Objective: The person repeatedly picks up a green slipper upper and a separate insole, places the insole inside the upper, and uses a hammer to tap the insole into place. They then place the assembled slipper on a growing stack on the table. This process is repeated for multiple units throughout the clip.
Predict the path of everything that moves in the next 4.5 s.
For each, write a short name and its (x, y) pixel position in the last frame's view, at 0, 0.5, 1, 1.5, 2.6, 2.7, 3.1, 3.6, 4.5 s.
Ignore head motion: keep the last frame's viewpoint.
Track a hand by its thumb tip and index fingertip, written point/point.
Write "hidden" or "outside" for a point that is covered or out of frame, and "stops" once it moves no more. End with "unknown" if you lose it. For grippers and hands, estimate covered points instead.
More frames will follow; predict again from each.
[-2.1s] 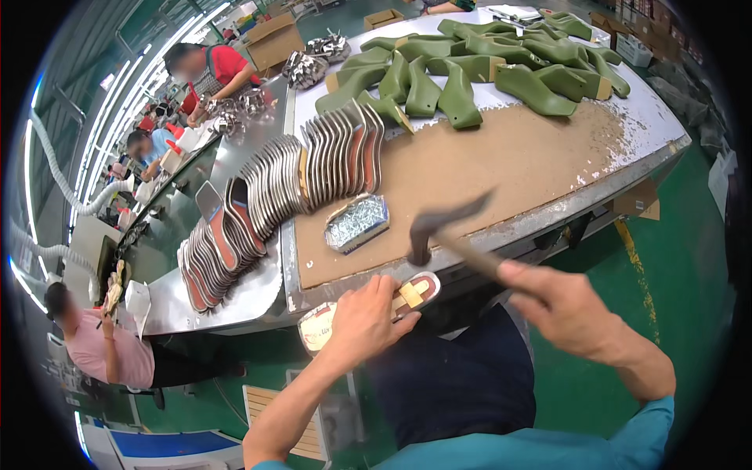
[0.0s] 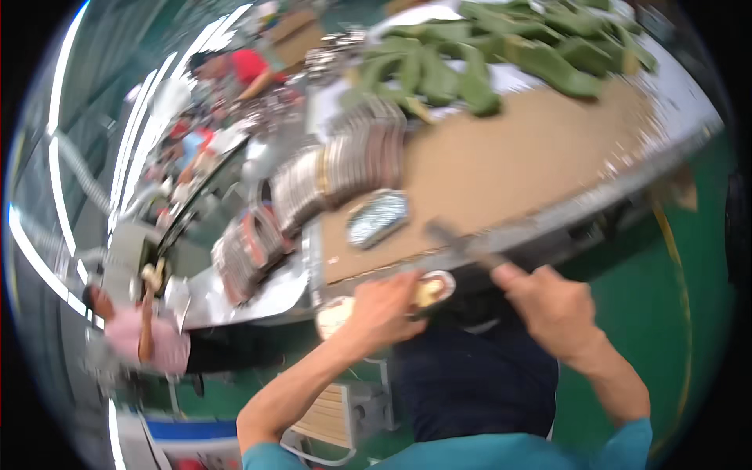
wooden-handled hammer: (482, 258) (552, 146) (575, 140) (559, 162) (534, 159) stops
green shoe last with insole: (385, 305) (177, 293) (211, 291) (200, 282) hidden hidden hidden hidden hidden
green shoe last: hidden hidden hidden hidden (416, 194) (398, 234) (384, 275) (385, 321) (398, 302)
orange and grey insole: (249, 231) (249, 231) (249, 231) (249, 217) (414, 242) (373, 181) (356, 251) (375, 304) (381, 288)
left hand: (423, 321)/(418, 275) (181, 299)/(183, 306) (221, 303)/(212, 310) (266, 230)/(249, 226) (381, 211)/(410, 205) (366, 224)/(402, 216) (309, 261)/(300, 218) (331, 312)/(322, 296) (380, 204)/(378, 196)
right hand: (515, 304)/(499, 277) (572, 191)/(564, 177) (595, 187)/(589, 176) (573, 199)/(568, 187) (467, 235)/(462, 205) (439, 269)/(441, 231) (452, 296)/(452, 243) (441, 313)/(419, 281) (443, 305)/(430, 274)

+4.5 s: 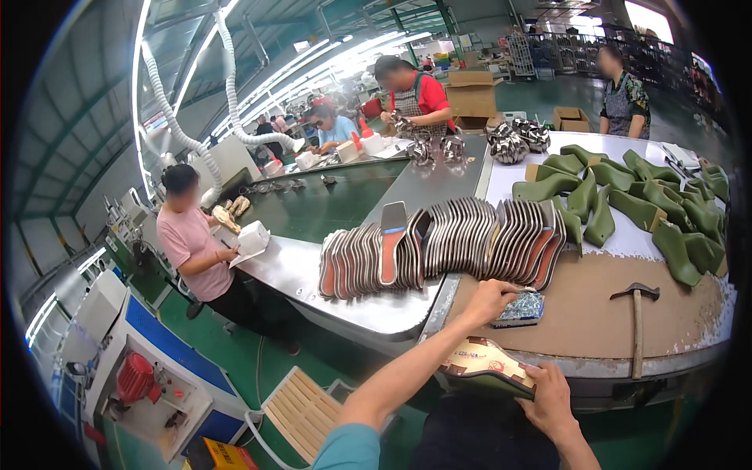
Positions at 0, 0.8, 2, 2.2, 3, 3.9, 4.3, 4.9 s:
wooden-handled hammer: (638, 322) (638, 322) (617, 361) (624, 368) (656, 358) (671, 359) (629, 369) (616, 384)
orange and grey insole: (489, 362) (495, 369) (504, 368) (506, 369) (497, 374) stops
left hand: (514, 295)/(514, 288) (528, 369)/(529, 366) (521, 393)/(527, 367) (509, 395)/(521, 361) (514, 396)/(521, 363) (496, 400)/(510, 369) stops
right hand: (518, 398)/(530, 370) (592, 359)/(611, 327) (600, 422)/(622, 386) (602, 427)/(625, 393) (624, 422)/(654, 392) (619, 421)/(647, 397) (602, 423)/(628, 397) (582, 430)/(603, 406)

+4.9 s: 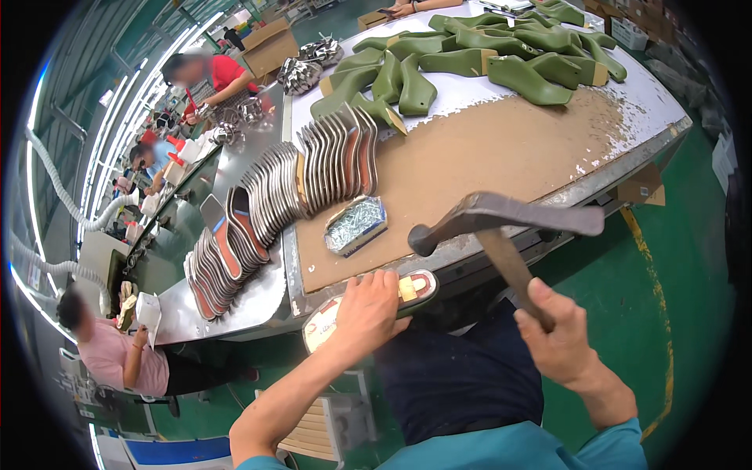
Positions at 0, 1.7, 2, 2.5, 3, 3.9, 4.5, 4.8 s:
wooden-handled hammer: (505, 258) (529, 251) (580, 253) (541, 221) (494, 184) (494, 186) (483, 182) (488, 181)
green shoe last: (370, 311) (422, 293) (411, 297) (435, 296) (204, 254) (173, 302) (140, 252) (140, 252)
orange and grey insole: (369, 305) (382, 298) (378, 300) (395, 300) (206, 283) hidden hidden hidden
left hand: (404, 318)/(392, 283) (405, 321)/(391, 274) (397, 325)/(382, 281) (412, 321)/(418, 279) (176, 250)/(162, 243) (182, 315)/(170, 320) (388, 169)/(369, 162) (347, 156)/(344, 158)
right hand: (507, 317)/(511, 284) (525, 304)/(522, 274) (540, 311)/(557, 278) (543, 279)/(538, 247) (528, 216)/(520, 192) (543, 210)/(534, 191) (525, 218)/(518, 200) (521, 202)/(525, 181)

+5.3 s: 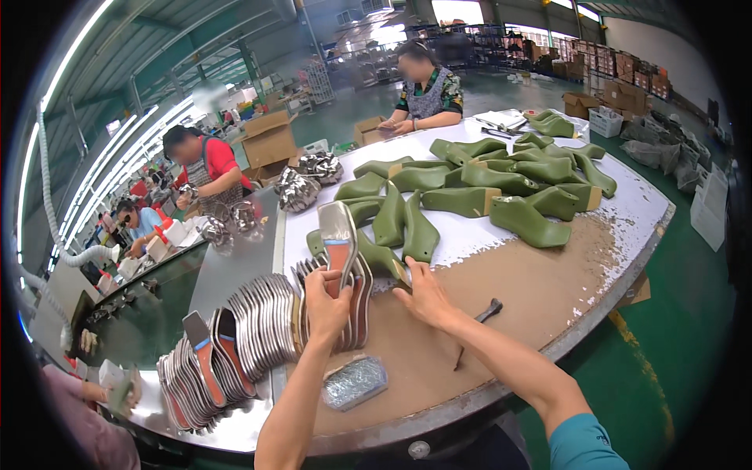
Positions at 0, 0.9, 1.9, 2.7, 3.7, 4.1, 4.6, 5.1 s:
wooden-handled hammer: (479, 327) (479, 327) (479, 327) (479, 327) (479, 327) (479, 327) (512, 350) (473, 459)
green shoe last: (380, 257) (420, 391) (365, 469) (368, 463) (381, 443) outside stops
orange and grey insole: (348, 253) (476, 418) (358, 446) (367, 453) (382, 440) (369, 461) stops
orange and silver insole: (336, 247) (344, 290) stops
left hand: (346, 288)/(333, 273) (394, 385)/(436, 371) (292, 448)/(284, 421) (320, 411)/(311, 393) (362, 414)/(363, 401) (401, 442)/(397, 436) (412, 448)/(412, 443) (414, 450)/(415, 442)
right hand: (401, 288)/(410, 262) (392, 313)/(410, 300) (438, 452)/(428, 425) (436, 449)/(421, 433) (400, 438)/(393, 423) (472, 414)/(480, 377) (523, 381)/(519, 353) (508, 468)/(502, 451)

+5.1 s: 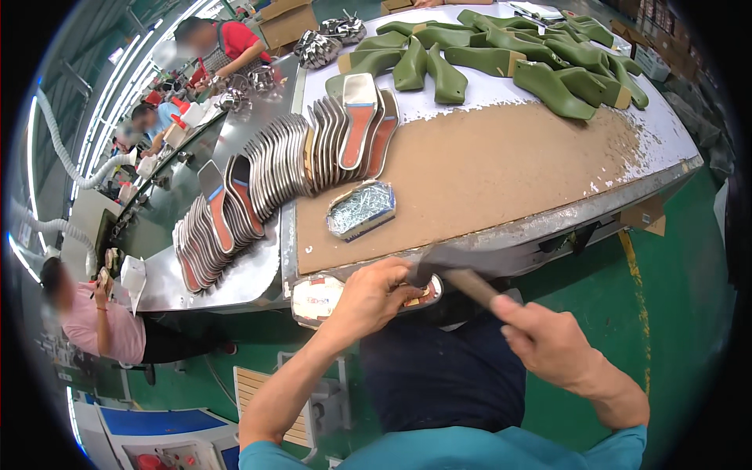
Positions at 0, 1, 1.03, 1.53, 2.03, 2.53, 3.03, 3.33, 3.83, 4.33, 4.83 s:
wooden-handled hammer: (474, 286) (530, 279) (480, 288) (464, 281) (507, 266) (510, 179) (524, 177) (520, 175) (516, 177) (502, 182) (508, 174)
green shoe last: (367, 305) (368, 307) (368, 307) (366, 306) (369, 306) (226, 263) (176, 279) (171, 285) (175, 276) (165, 281) (165, 281)
orange and grey insole: (365, 297) (367, 299) (367, 298) (365, 297) (368, 298) (249, 295) hidden hidden hidden hidden hidden
orange and grey insole: (217, 206) (217, 206) (217, 206) (217, 206) (217, 206) (217, 206) (217, 206) (217, 206) (217, 206) (214, 205) (175, 191)
left hand: (413, 295)/(415, 286) (403, 317)/(397, 280) (403, 316)/(397, 280) (405, 317)/(397, 281) (403, 317)/(396, 279) (217, 255)/(205, 234) (177, 289)/(172, 301) (173, 290)/(169, 298) (181, 297)/(167, 300) (233, 225)/(219, 223) (213, 232)/(208, 219)
right hand: (508, 331)/(505, 295) (519, 325)/(523, 290) (510, 329)/(502, 296) (499, 322)/(492, 293) (518, 295)/(515, 266) (538, 214)/(528, 197) (552, 209)/(544, 197) (557, 209)/(548, 195) (547, 209)/(538, 197) (536, 218)/(532, 205) (542, 174)/(551, 156)

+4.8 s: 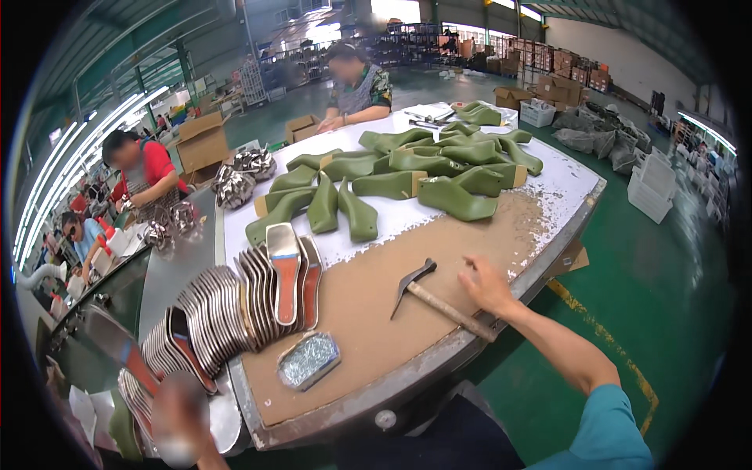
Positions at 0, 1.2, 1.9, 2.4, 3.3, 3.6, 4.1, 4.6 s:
green shoe last: (388, 184) (373, 195) (402, 316) outside (341, 443) (334, 455) (336, 446) (332, 445)
orange and grey insole: (127, 352) (321, 358) (269, 384) (399, 431) (322, 426) (321, 446) (326, 435) (322, 435)
left hand: (169, 391)/(157, 375) (331, 398)/(327, 388) (311, 400)/(297, 377) (405, 469)/(360, 424) (275, 435)/(253, 414) (276, 466)/(257, 448) (286, 386)/(274, 373) (297, 351)/(293, 345)
right hand: (459, 278)/(463, 259) (374, 201)/(384, 185) (443, 318)/(427, 292) (411, 445)/(394, 441) (398, 422)/(382, 390) (385, 431)/(356, 409) (390, 426)/(365, 406) (381, 429)/(358, 406)

